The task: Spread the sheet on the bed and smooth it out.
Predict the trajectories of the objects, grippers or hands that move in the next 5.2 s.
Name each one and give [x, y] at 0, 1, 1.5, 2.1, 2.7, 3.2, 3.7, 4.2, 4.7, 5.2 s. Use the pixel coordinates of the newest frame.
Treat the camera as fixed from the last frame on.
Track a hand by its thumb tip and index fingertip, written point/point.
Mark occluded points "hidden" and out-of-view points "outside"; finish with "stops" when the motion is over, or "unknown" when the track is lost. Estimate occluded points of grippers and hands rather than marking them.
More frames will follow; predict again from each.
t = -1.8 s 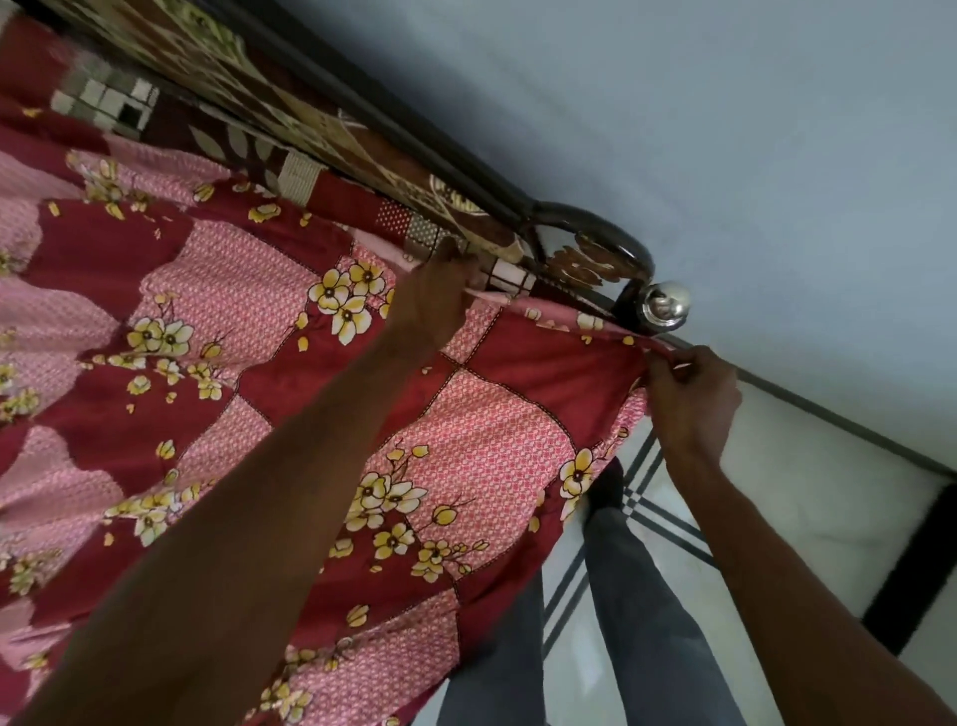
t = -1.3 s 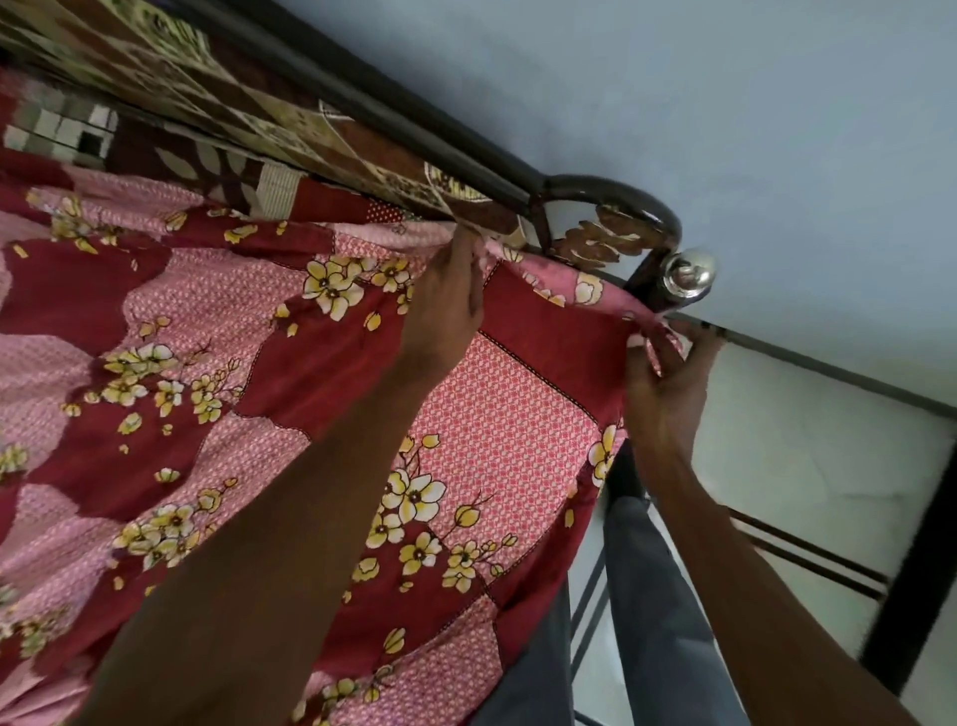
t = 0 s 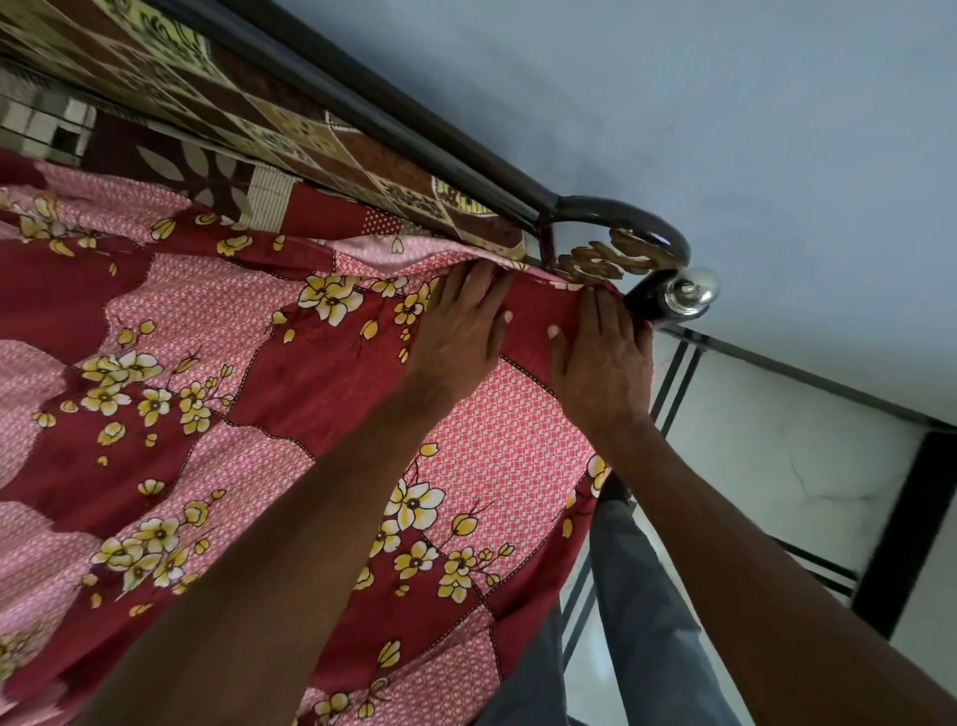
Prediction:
red and pink checkered floral bedsheet: [277, 434] [249, 420] [194, 403] [175, 376] [180, 368] [125, 333] [133, 347] [26, 369] outside [43, 319]
left hand: [503, 308]/[501, 267] [502, 271]/[485, 260] [350, 280]/[356, 253] [299, 188]/[285, 174] [328, 226]/[336, 192] [315, 224]/[331, 197] [333, 204]/[338, 214] [153, 224]/[145, 155] [138, 126]/[108, 68] [195, 144]/[206, 146]
right hand: [560, 324]/[587, 293] [528, 333]/[572, 291] [412, 306]/[430, 272] [372, 281]/[395, 240] [386, 275]/[398, 225] [359, 244]/[390, 224] [364, 250]/[379, 212] [248, 241]/[246, 206] [206, 198]/[217, 160] [220, 188]/[234, 151]

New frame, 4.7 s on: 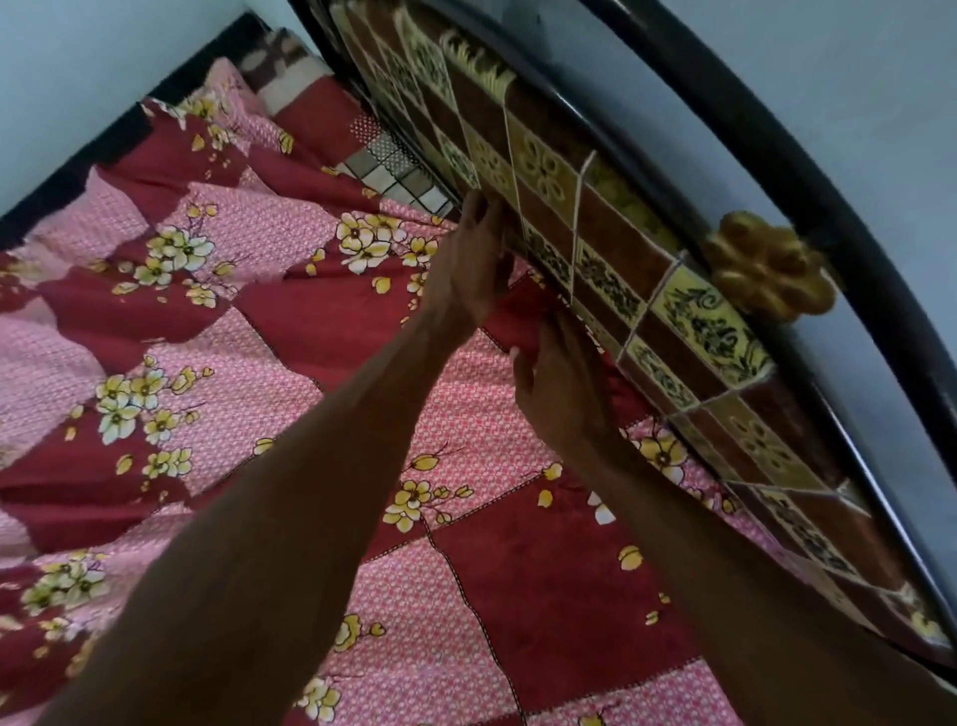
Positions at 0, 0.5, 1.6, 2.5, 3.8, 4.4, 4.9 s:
red and pink checkered floral bedsheet: [284, 374] [312, 381] [297, 607] outside outside outside outside
left hand: [499, 260]/[510, 207] [523, 280]/[523, 276] [453, 612]/[452, 592] outside outside outside outside
right hand: [523, 351]/[546, 315] [526, 331]/[551, 297] [560, 599]/[557, 562] outside outside outside outside

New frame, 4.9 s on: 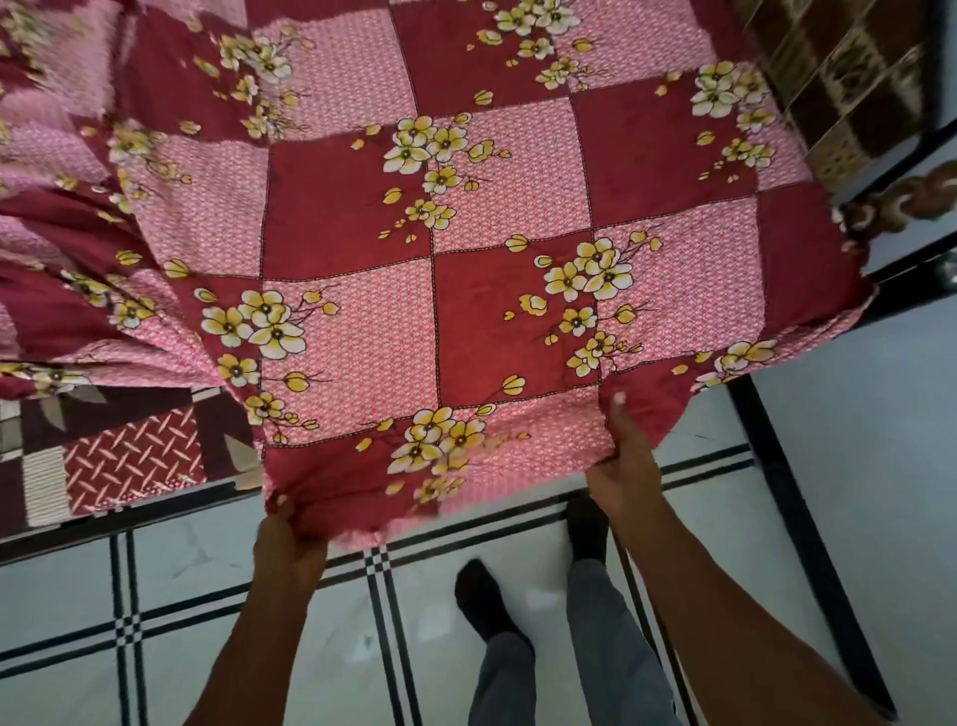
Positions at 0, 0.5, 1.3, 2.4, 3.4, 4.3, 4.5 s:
red and pink checkered floral bedsheet: [404, 225] [454, 228] [578, 137] [624, 134] [359, 195] [359, 195] outside
left hand: [299, 499]/[300, 484] [315, 508]/[291, 519] [624, 335]/[624, 309] [624, 354]/[603, 334] [491, 368]/[475, 353] outside outside
right hand: [618, 391]/[591, 398] [635, 423]/[639, 433] [841, 335]/[819, 340] [880, 288]/[876, 280] [627, 277]/[634, 262] outside outside

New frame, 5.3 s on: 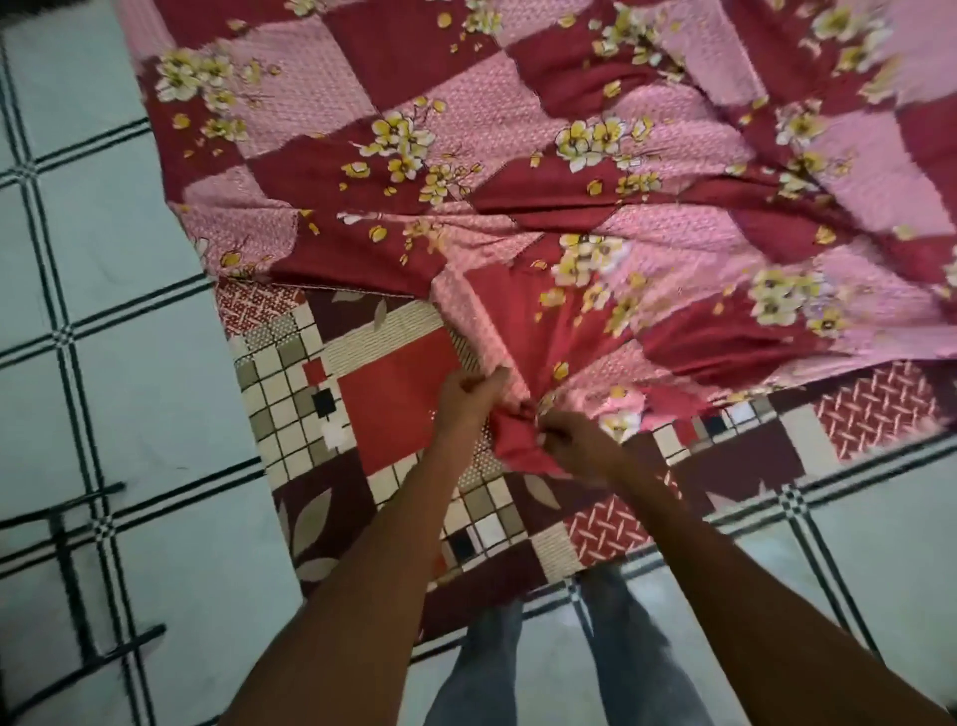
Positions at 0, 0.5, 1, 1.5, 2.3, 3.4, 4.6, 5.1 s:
red and pink checkered floral bedsheet: [583, 187] [529, 281] [446, 357] [359, 395] [375, 423] [365, 385] [359, 363] [382, 325]
left hand: [513, 364]/[497, 379] [408, 481]/[409, 469] [315, 557]/[324, 531] [259, 589]/[272, 574] [271, 582]/[267, 550] [282, 513]/[280, 512] [235, 427]/[242, 423] [255, 401]/[263, 394]
right hand: [550, 438]/[540, 444] [490, 531]/[497, 571] [432, 616]/[465, 624] [368, 711]/[375, 685] [356, 705]/[382, 718] [378, 670]/[380, 671] [353, 659]/[357, 671] [290, 597]/[311, 600]

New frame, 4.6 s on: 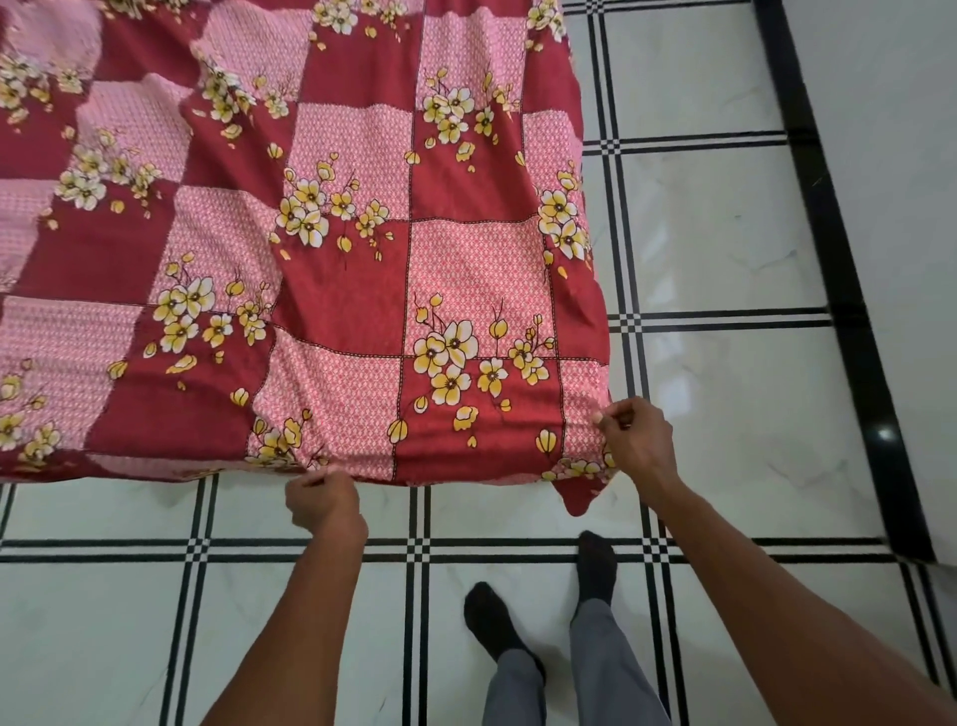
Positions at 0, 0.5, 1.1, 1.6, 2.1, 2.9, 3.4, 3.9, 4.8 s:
red and pink checkered floral bedsheet: [307, 232] [295, 255] [227, 249] [181, 231] [75, 224] outside outside outside outside
left hand: [335, 479]/[335, 474] [322, 461]/[321, 460] [228, 491]/[229, 484] [71, 437]/[84, 467] outside outside outside outside outside
right hand: [595, 414]/[607, 417] [512, 435]/[523, 418] [339, 432]/[344, 426] [183, 404]/[190, 410] [143, 433]/[119, 455] [23, 452]/[5, 467] outside outside outside

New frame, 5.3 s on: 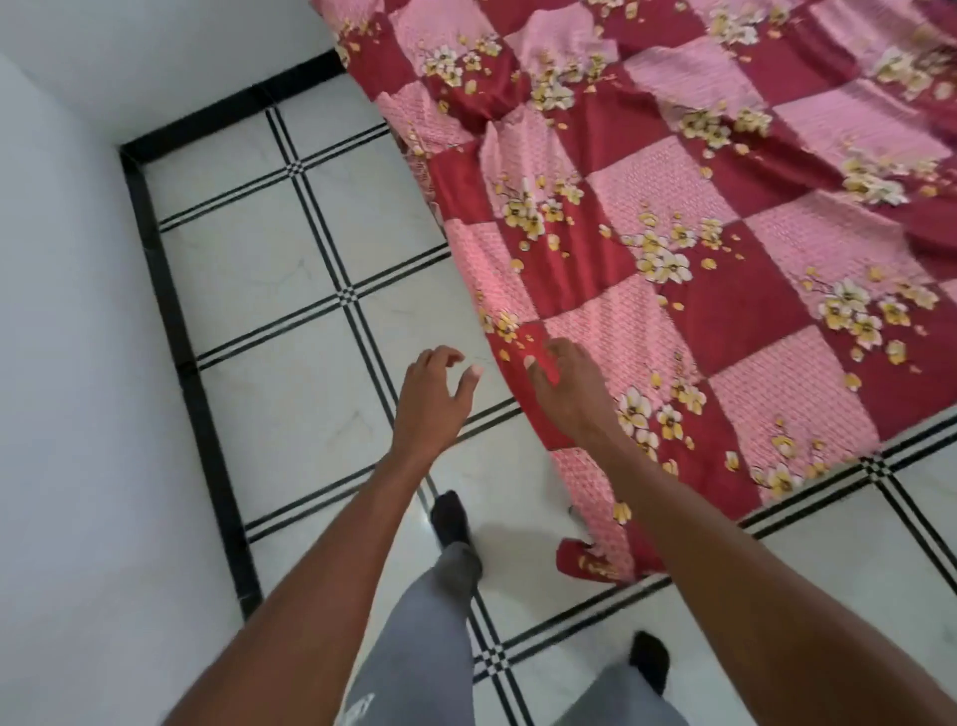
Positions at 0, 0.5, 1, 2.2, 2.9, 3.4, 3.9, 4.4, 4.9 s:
red and pink checkered floral bedsheet: [688, 225] [688, 225] [688, 225] [502, 72] [490, 81] [576, 152] [576, 152] outside outside
left hand: [475, 367]/[463, 365] [358, 175]/[351, 182] outside [363, 93]/[368, 93] [353, 105]/[357, 115] [324, 39]/[325, 43] outside outside outside
right hand: [534, 361]/[543, 352] [401, 146]/[421, 139] outside [419, 191]/[423, 198] [406, 212]/[402, 235] [364, 61]/[361, 69] outside outside outside

